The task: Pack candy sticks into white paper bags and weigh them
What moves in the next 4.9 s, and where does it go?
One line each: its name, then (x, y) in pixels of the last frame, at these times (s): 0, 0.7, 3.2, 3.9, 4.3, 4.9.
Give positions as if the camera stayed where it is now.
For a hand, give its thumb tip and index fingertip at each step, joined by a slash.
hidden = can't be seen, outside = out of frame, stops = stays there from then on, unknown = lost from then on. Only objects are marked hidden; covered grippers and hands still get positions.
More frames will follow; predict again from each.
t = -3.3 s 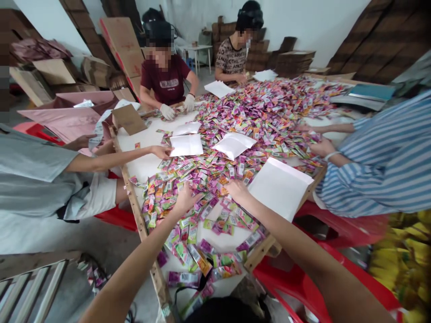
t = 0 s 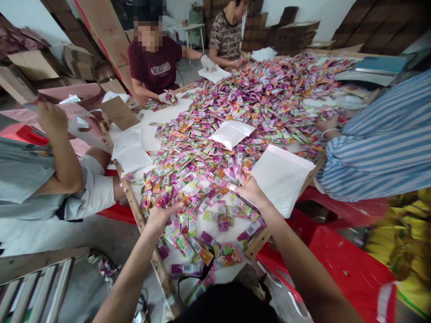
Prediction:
bunch of colorful candy stick packets: (234, 176) (215, 193) (249, 159) (215, 203) (169, 210) (217, 193)
left hand: (183, 202)/(179, 197) (197, 194)/(192, 192) (216, 189)/(215, 187) (190, 221)/(186, 215) (161, 184)/(157, 181) (175, 206)/(176, 208)
right hand: (228, 185)/(228, 175) (221, 197)/(216, 192) (240, 162)/(239, 158) (218, 215)/(216, 208) (175, 212)/(172, 210) (210, 201)/(209, 197)

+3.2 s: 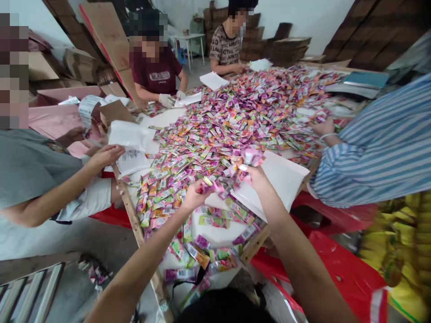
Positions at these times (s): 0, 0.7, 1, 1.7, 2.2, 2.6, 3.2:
bunch of colorful candy stick packets: (244, 164) (210, 207) (165, 214) (213, 197) (200, 191) (174, 177) (211, 185)
left hand: (212, 193)/(211, 191) (186, 224)/(181, 218) (158, 187)/(154, 184) (171, 209)/(172, 212) (165, 210)/(161, 204) (168, 209)/(169, 203) (155, 217)/(150, 212)
right hand: (236, 167)/(234, 163) (213, 218)/(211, 212) (171, 216)/(167, 214) (206, 205)/(205, 201) (195, 201)/(197, 194) (177, 186)/(179, 183) (209, 194)/(210, 189)

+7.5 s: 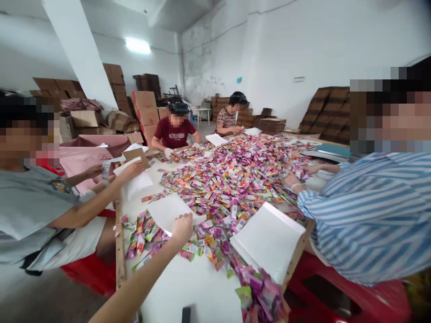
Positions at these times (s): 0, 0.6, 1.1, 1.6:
bunch of colorful candy stick packets: hidden (220, 276) (204, 265) (193, 282)
white paper bag: (172, 213) (171, 240) (175, 250) (172, 243)
left hand: (188, 226)/(191, 221) (179, 268)/(183, 253) (189, 276)/(192, 272) (185, 261)/(188, 262)

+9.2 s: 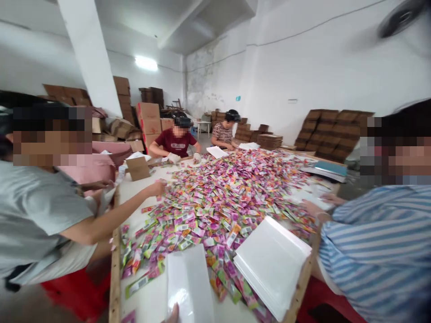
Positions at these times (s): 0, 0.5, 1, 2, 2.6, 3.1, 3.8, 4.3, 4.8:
white paper bag: hidden (190, 308) (186, 313) (187, 298) (191, 273) (191, 266) (189, 295) (174, 298) (158, 301)

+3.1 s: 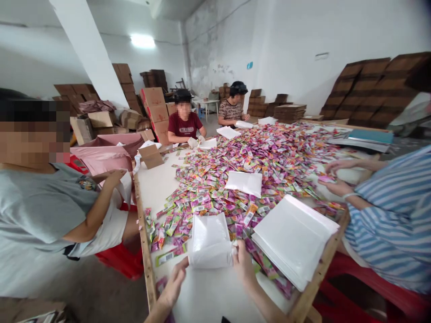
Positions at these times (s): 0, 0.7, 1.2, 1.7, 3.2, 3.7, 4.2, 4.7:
white paper bag: (211, 241) (212, 266) (198, 268) (184, 270) (173, 181) stops
filled white paper bag: (244, 183) (244, 183) (244, 183) (244, 183) (244, 183) (244, 183) (244, 183) (237, 170)
left hand: (189, 262)/(196, 260) (201, 269)/(201, 274) unknown
right hand: (236, 246)/(233, 246) (228, 249)/(224, 254) (187, 202)/(180, 197) (187, 189)/(180, 191) unknown

